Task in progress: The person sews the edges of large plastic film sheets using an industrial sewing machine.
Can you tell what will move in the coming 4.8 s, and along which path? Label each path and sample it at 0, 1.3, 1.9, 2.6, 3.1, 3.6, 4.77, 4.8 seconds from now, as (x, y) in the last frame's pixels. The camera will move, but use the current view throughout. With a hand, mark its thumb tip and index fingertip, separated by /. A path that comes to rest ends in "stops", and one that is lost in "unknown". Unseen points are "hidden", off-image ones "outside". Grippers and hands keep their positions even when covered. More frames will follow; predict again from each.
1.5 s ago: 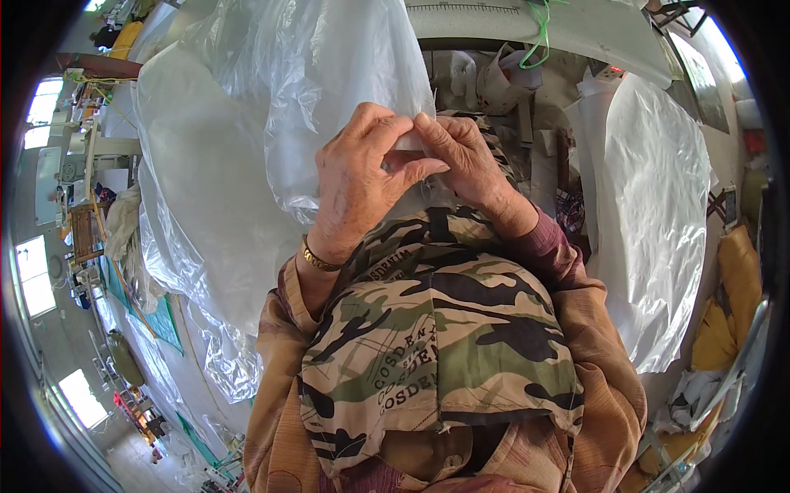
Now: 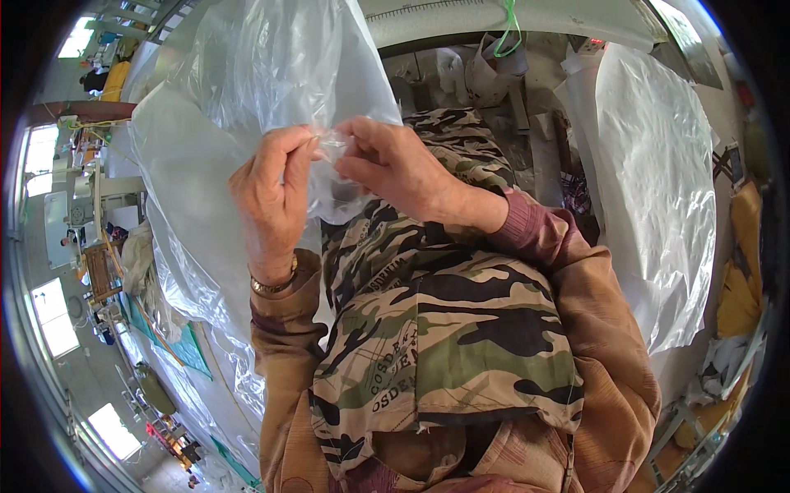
large translucent plastic film sheet: (272, 92) (276, 105) (277, 110) (275, 108) (275, 106) (274, 104) (278, 95) (278, 95)
left hand: (311, 141)/(306, 134) (396, 148)/(393, 138) (400, 156)/(402, 145) (399, 162)/(391, 139) (389, 152)/(384, 145) (389, 148)/(376, 143) (390, 157)/(392, 153) (391, 158)/(393, 153)
right hand: (341, 169)/(337, 142) (401, 125)/(392, 136) (395, 116)/(390, 145) (396, 112)/(396, 153) (394, 110)/(389, 154) (391, 106)/(385, 150) (388, 112)/(383, 147) (388, 112)/(385, 147)

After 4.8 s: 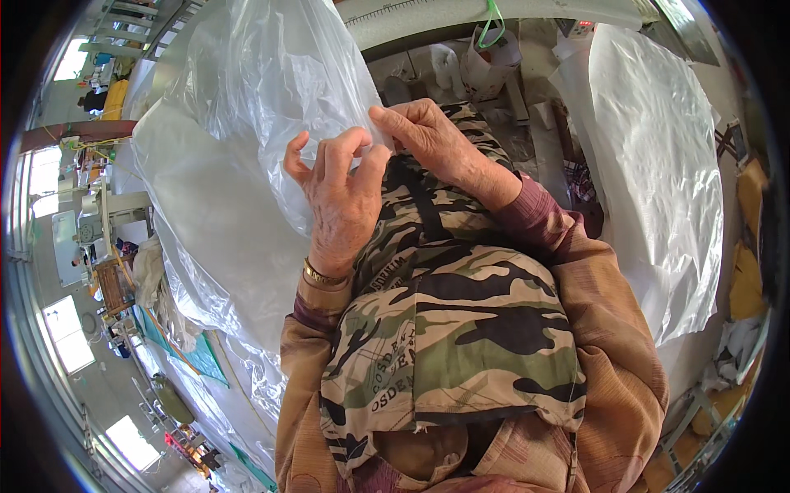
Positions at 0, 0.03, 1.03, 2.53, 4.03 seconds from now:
large translucent plastic film sheet: (265, 105) (266, 105) (269, 116) (275, 123) (281, 145)
left hand: (379, 157)/(380, 152) (380, 157)/(381, 152) (311, 173)/(314, 158) (406, 178)/(423, 121) (375, 133)/(377, 119)
right hand: (373, 112)/(374, 147) (373, 112)/(375, 147) (380, 113)/(370, 142) (380, 128)/(396, 155) (401, 150)/(415, 143)

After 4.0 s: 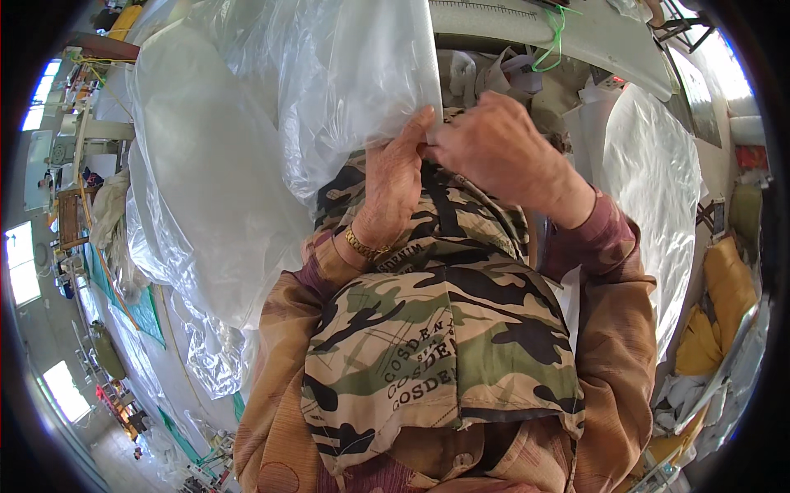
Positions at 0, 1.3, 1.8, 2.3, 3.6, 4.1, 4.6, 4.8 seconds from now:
large translucent plastic film sheet: (315, 92) (289, 50) (298, 19) outside outside outside stops
left hand: (418, 112)/(421, 99) (411, 133)/(415, 131) (399, 112)/(405, 110) (403, 6)/(406, 7) outside outside stops
right hand: (442, 136)/(457, 134) (411, 62)/(405, 67) outside outside outside outside outside outside

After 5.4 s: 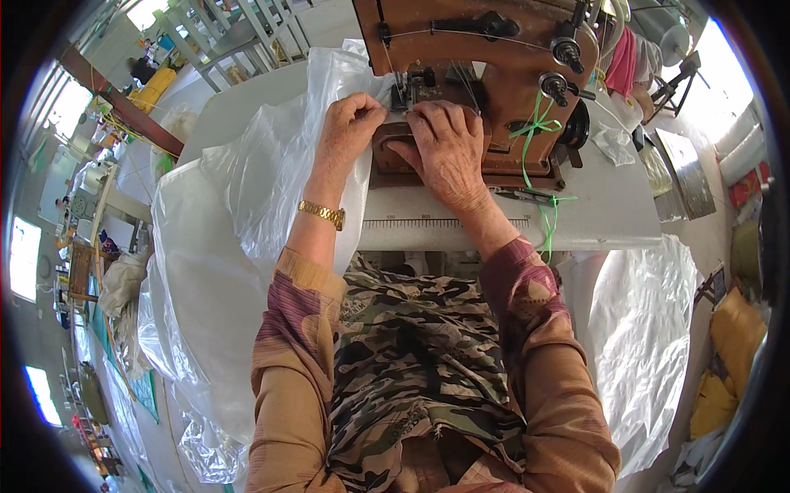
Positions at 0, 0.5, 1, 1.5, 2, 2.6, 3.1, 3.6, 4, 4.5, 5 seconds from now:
large translucent plastic film sheet: (272, 185) (268, 183) (269, 181) (265, 183) (263, 184) (272, 191) (294, 176) (297, 185) (292, 183) (275, 196) (244, 216)
left hand: (381, 112)/(379, 115) (377, 113)/(373, 116) (378, 103)/(374, 110) (381, 105)/(376, 110) (386, 99)/(377, 89) (309, 172)/(285, 155) (298, 164)/(267, 156) (274, 182)/(242, 173) (217, 204)/(195, 206) (194, 243)/(201, 244) (221, 243)/(219, 253)
right hand: (395, 148)/(409, 115) (393, 152)/(410, 114) (391, 149)/(411, 109) (393, 150)/(413, 109) (399, 146)/(420, 108) (402, 138)/(421, 104) outside outside outside (358, 212)/(371, 217) (314, 293)/(312, 275)

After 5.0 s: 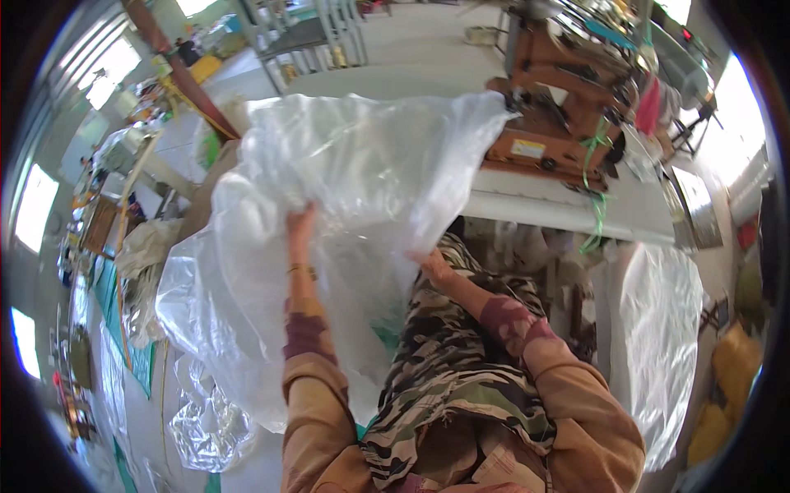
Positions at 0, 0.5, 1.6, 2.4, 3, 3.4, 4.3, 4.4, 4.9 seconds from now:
large translucent plastic film sheet: (346, 179) (381, 248) (396, 229) (409, 226) (397, 232) (409, 211) (390, 193) (403, 189) (411, 189)
left hand: (309, 201)/(299, 213) (245, 239)/(234, 225) (396, 166)/(386, 150) (495, 266)/(494, 264) (480, 267)/(478, 263) (495, 272)/(499, 247) (491, 265)/(499, 255) (495, 265)/(503, 254) (495, 259)/(504, 246)
right hand: (406, 258)/(402, 244) (443, 345)/(428, 335) (471, 294)/(459, 298) (478, 308)/(474, 304) (483, 309)/(486, 303) (512, 138)/(506, 156) (537, 49)/(567, 33) (521, 125)/(540, 126) (509, 160)/(514, 175)

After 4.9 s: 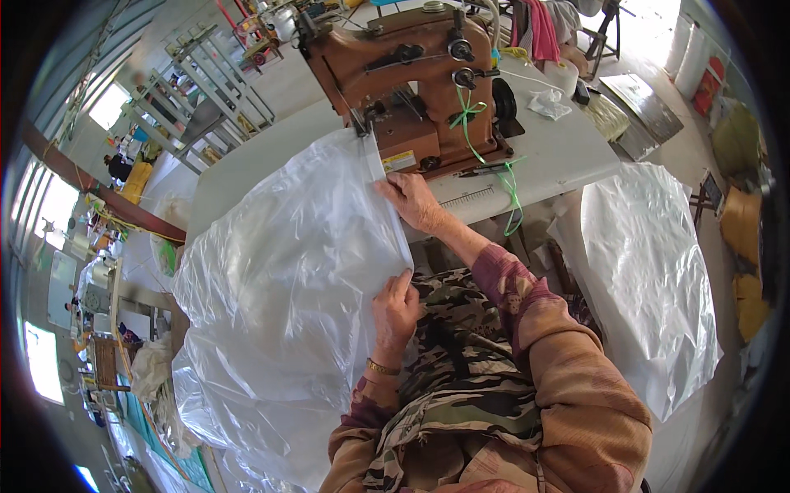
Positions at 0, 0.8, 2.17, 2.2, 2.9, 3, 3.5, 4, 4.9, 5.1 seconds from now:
large translucent plastic film sheet: (296, 265) (287, 245) (300, 276) (300, 276) (323, 275) (318, 277) (321, 286) (320, 280) (306, 301) (292, 278)
left hand: (409, 286)/(411, 271) (371, 205)/(356, 177) (292, 229)/(276, 219) (291, 231)/(275, 221) (292, 245)/(285, 227) (336, 263)/(333, 239) (441, 304)/(420, 291) (424, 305)/(413, 296) (391, 329)/(381, 307) (382, 332)/(377, 307)
right hand: (376, 186)/(392, 194) (389, 173)/(395, 179) (378, 303)/(384, 307) (378, 306)/(385, 312) (443, 286)/(449, 281) (436, 279)/(438, 278) (427, 318)/(430, 325) (441, 287)/(446, 282) (382, 286)/(384, 268) (357, 301)/(354, 285)

